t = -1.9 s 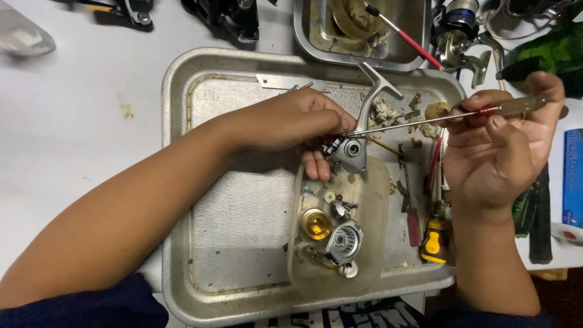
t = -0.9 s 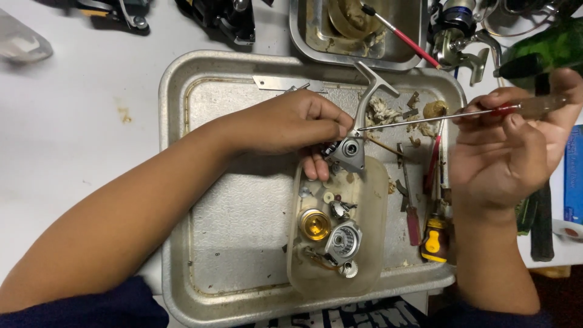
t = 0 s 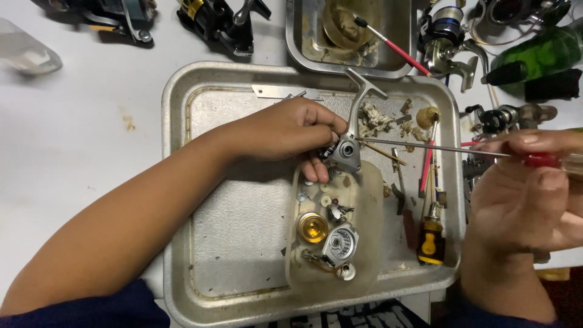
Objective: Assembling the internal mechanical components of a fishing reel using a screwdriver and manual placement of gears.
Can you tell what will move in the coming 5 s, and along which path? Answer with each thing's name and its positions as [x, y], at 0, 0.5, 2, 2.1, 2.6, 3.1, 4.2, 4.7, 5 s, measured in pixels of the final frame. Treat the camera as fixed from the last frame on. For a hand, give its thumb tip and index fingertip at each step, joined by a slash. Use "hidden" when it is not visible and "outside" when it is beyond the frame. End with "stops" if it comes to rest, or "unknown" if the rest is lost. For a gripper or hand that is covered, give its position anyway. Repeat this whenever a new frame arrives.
silver fishing reel body: [348, 144] [347, 146] [350, 141] [351, 141] [351, 141] [351, 144] [331, 60] [336, 66] [331, 65]
long screwdriver with red and clear handle: [515, 158] [486, 155] [451, 131] [448, 132] [453, 143] [451, 140] [414, 153] [412, 151] [405, 149]
left hand: [338, 138]/[352, 151] [339, 139]/[353, 144] [338, 148]/[355, 149] [343, 148]/[352, 147] [347, 151]/[345, 156] [348, 154]/[342, 158] [334, 91]/[333, 41] [336, 100]/[339, 41] [333, 97]/[337, 47]
right hand: [549, 171]/[537, 154] [515, 166]/[501, 148] [524, 131]/outside [511, 125]/outside [488, 138]/[532, 128] [539, 159]/[580, 114] [430, 174]/[428, 155] [427, 169]/[422, 146] [418, 170]/[416, 153]

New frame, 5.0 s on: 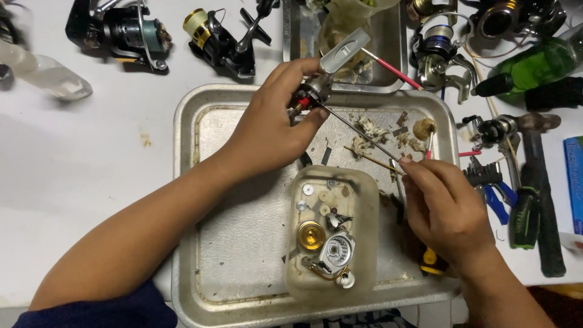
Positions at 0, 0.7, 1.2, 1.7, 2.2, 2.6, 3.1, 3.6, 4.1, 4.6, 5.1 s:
silver fishing reel body: [321, 85] [336, 96] [335, 99] [335, 101] [337, 101] [340, 105] [340, 105] [344, 106] stops
long screwdriver with red and clear handle: [396, 159] [395, 170] [388, 169] [385, 169] [387, 169] [381, 171] [383, 167] [381, 172] [380, 164] [380, 165] [376, 170]
left hand: [324, 112]/[325, 68] [319, 138]/[344, 80] [325, 145]/[342, 84] [328, 147]/[343, 88] [326, 146]/[345, 90] [327, 151]/[344, 92] [326, 149]/[348, 93] [325, 147]/[351, 95] [331, 153]/[353, 94] [332, 151]/[353, 97] [327, 152]/[349, 93]
right hand: [410, 180]/[406, 163] [412, 182]/[399, 165] [402, 187]/[390, 171] [397, 185]/[391, 173] [391, 182]/[385, 163] [393, 185]/[384, 171] [391, 174]/[387, 167] [390, 185]/[380, 172] [395, 175]/[384, 166] [385, 179]/[382, 165] [382, 182]/[374, 167]

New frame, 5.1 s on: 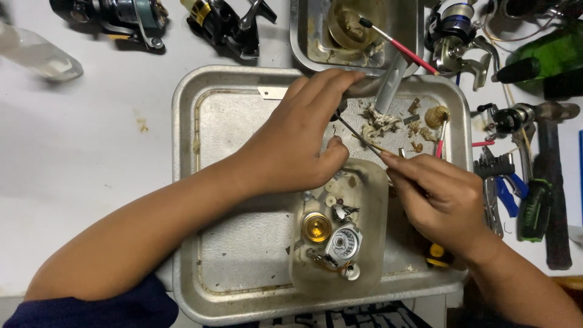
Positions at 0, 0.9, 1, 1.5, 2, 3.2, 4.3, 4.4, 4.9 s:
silver fishing reel body: [359, 90] [355, 91] [356, 90] [355, 93] [356, 89] [344, 87] [318, 75] stops
long screwdriver with red and clear handle: [386, 160] [381, 147] [378, 146] [384, 162] [371, 142] [390, 147] [473, 163] [445, 167] [384, 170]
left hand: [336, 141]/[361, 76] [342, 140]/[362, 79] [339, 141]/[360, 79] [337, 141]/[361, 81] [338, 141]/[360, 76] [345, 129]/[360, 65] [309, 70]/[301, 74] [309, 71]/[303, 71] [311, 73]/[308, 70]
right hand: [392, 173]/[385, 157] [400, 160]/[384, 146] [400, 159]/[383, 146] [391, 169]/[377, 149] [393, 159]/[374, 145] [401, 166]/[387, 139] [531, 169]/[516, 150] [489, 165]/[492, 146] [400, 166]/[422, 139]

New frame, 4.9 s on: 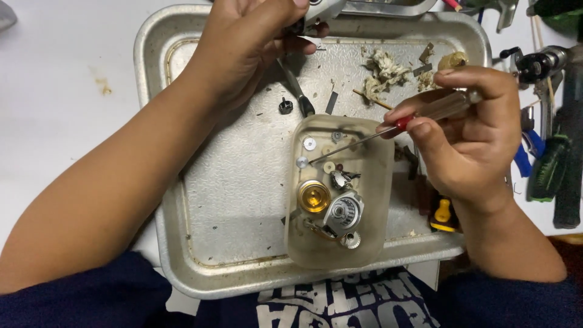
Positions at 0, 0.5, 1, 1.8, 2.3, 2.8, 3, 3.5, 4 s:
silver fishing reel body: [319, 9] [319, 4] [338, 43] [343, 55] stops
long screwdriver with red and clear handle: [396, 127] [420, 119] [551, 83] [550, 75] [549, 75] [550, 75] [553, 75] [556, 78] [558, 77]
tiny dark screw: [311, 162] [317, 158] [373, 91] [376, 77] stops
left hand: [306, 2]/outside [309, 2]/[287, 14] [330, 53]/[346, 9] [333, 69]/[355, 22] stops
right hand: [415, 122]/[445, 86] [451, 107]/[486, 72] outside outside outside/[574, 67] outside/[581, 67] outside outside outside

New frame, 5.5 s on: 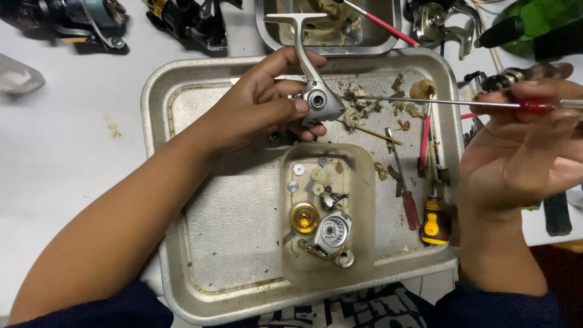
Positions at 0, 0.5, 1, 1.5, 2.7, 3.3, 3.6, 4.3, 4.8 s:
silver fishing reel body: [317, 95] [300, 71] [293, 71] [287, 72] [284, 69] [271, 63] stops
long screwdriver with red and clear handle: [510, 106] [506, 102] [469, 103] [460, 102] [436, 113] [402, 117] [401, 112] stops
tiny dark screw: [359, 97] [356, 83] [331, 73] [327, 72] [316, 64] [297, 49] stops
left hand: [309, 109]/[324, 65] [303, 92]/[292, 57] [311, 90]/[318, 65] [311, 82]/[318, 86] [309, 86]/[309, 57] [297, 74]/[294, 37] [295, 74]/[295, 37] [298, 77]/[299, 39] [297, 74]/[295, 34]
right hand: [567, 116]/[549, 100] [554, 115]/[555, 98] [503, 114]/[542, 102] [491, 112]/[526, 103] [451, 123]/[487, 123] [407, 128]/[419, 119] [403, 121]/[416, 112] [409, 114]/[410, 107] [408, 113]/[407, 97]

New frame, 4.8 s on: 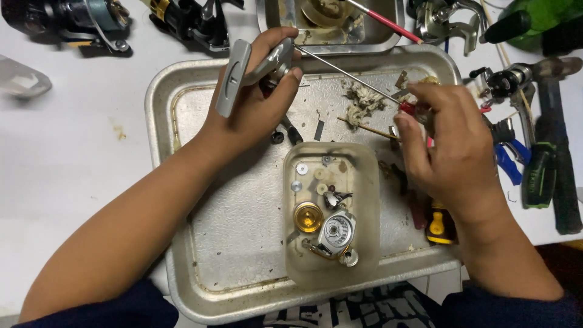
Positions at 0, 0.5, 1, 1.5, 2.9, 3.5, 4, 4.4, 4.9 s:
silver fishing reel body: [275, 60] [279, 63] [280, 64] [286, 54] [277, 68] [284, 72] [285, 72] [269, 48] [272, 47]
long screwdriver with red and clear handle: [402, 105] [407, 106] [413, 105] [426, 98] [396, 107] [386, 108] [385, 107] [418, 84] [483, 64]
left hand: [298, 73]/[296, 32] [300, 76]/[299, 34] [303, 75]/[300, 30] [313, 63]/[310, 14] [299, 77]/[299, 41] [300, 85]/[307, 41] [301, 85]/[308, 39] [291, 66]/[296, 24] [281, 70]/[285, 37]
right hand: [410, 111]/[409, 94] [415, 108]/[418, 102] [424, 108]/[422, 92] [430, 104]/[437, 94] [404, 115]/[401, 104] [403, 125]/[392, 110] [402, 126]/[390, 108] [436, 99]/[427, 84] [475, 76]/[487, 62]

